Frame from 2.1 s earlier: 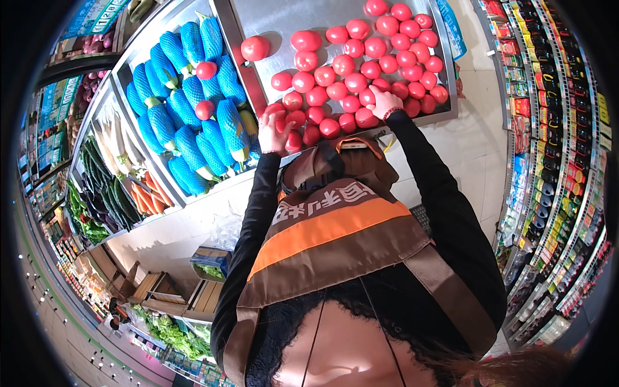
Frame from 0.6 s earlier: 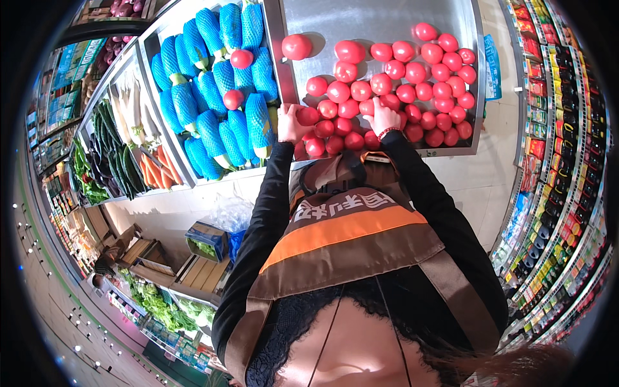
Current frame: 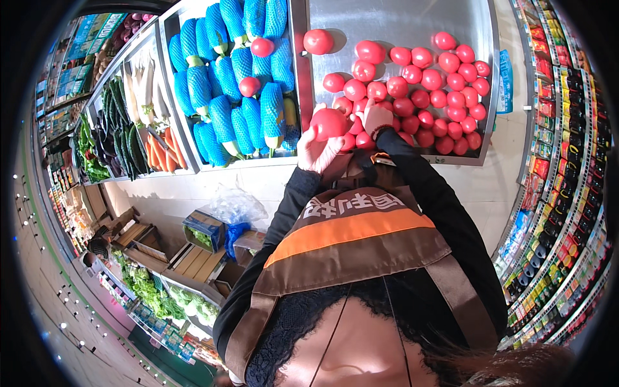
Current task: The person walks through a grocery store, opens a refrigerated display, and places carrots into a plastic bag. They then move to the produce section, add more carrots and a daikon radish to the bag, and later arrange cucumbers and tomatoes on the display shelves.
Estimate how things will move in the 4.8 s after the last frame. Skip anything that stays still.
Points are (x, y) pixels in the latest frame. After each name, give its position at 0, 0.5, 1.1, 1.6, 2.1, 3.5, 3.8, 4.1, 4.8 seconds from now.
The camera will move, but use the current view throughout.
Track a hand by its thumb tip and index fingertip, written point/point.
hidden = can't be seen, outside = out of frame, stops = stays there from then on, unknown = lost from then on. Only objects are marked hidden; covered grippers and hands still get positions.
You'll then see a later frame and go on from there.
round red tomato: (328, 125) (327, 144) (256, 95) (244, 67) (248, 62) stops
large red tomato: (369, 51) (369, 51) (369, 51) (369, 51) (370, 52) (367, 82) (357, 74) (358, 74) (380, 65)
large red tomato: (318, 42) (318, 42) (318, 42) (318, 42) (322, 44) (324, 77) stops
left hand: (304, 127)/(322, 107) (338, 149)/(331, 132) (251, 86)/(254, 82) (268, 65)/(255, 57) (332, 57)/(329, 33) (365, 87)/(363, 72) (338, 69)/(364, 66) (346, 63)/(366, 64) (381, 69)/(382, 50)
right hand: (360, 111)/(371, 105) (340, 113)/(336, 93) (348, 99)/(353, 81) (327, 96)/(329, 81) (356, 70)/(362, 50) (417, 64)/(426, 49) (419, 60)/(430, 45) (417, 61)/(425, 56) (405, 82)/(421, 73)

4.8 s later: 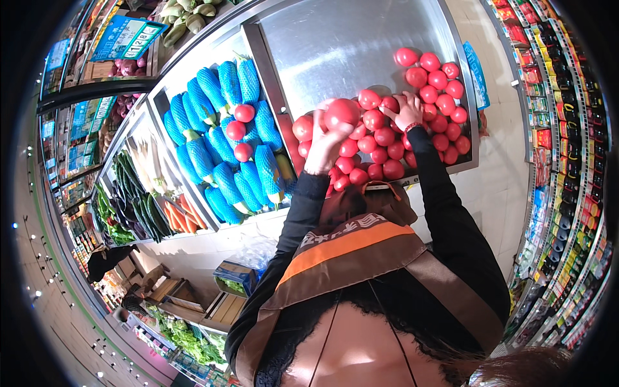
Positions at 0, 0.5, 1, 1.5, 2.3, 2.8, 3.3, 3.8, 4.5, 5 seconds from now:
large red tomato: (341, 115) (329, 144) (334, 162) (335, 152) (332, 123) stops
oval red tomato: (405, 57) (405, 57) (405, 57) (405, 57) (405, 57) (405, 57) (405, 57) (405, 57) (404, 56) (391, 71)
red tomato: (416, 76) (416, 76) (416, 76) (416, 76) (416, 76) (416, 76) (418, 86) (412, 82) (401, 86) (401, 86)
left hand: (341, 122)/(340, 98) (355, 163)/(318, 121) (320, 173)/(329, 149) (317, 145)/(330, 140) (317, 121)/(300, 106) (345, 144)/(336, 120) stops
right hand: (381, 110)/(395, 95) (382, 109)/(396, 96) (383, 110)/(395, 96) (383, 112)/(395, 97) (401, 111)/(408, 101) (415, 95)/(425, 87) (426, 90)/(418, 88) (407, 89)/(417, 74) (400, 70)/(405, 50) (419, 64)/(424, 57)

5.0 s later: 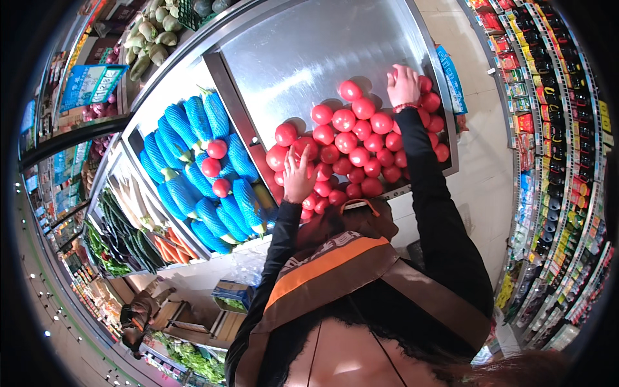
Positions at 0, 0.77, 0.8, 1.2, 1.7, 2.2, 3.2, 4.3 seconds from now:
red tomato: (399, 76) (419, 84) (419, 84) (422, 83) (430, 102) stops
left hand: (319, 169)/(307, 145) (315, 170)/(306, 145) (315, 169)/(306, 145) (316, 170)/(307, 145) (315, 170)/(306, 144) (315, 170)/(305, 145) (348, 187)/(357, 165) (355, 178)/(369, 162)
right hand: (389, 75)/(394, 67) (398, 103)/(403, 89) (399, 99)/(404, 88) (410, 90)/(418, 76) (389, 113)/(389, 98) (419, 137)/(431, 131) (402, 168)/(405, 159) (424, 166)/(432, 148)

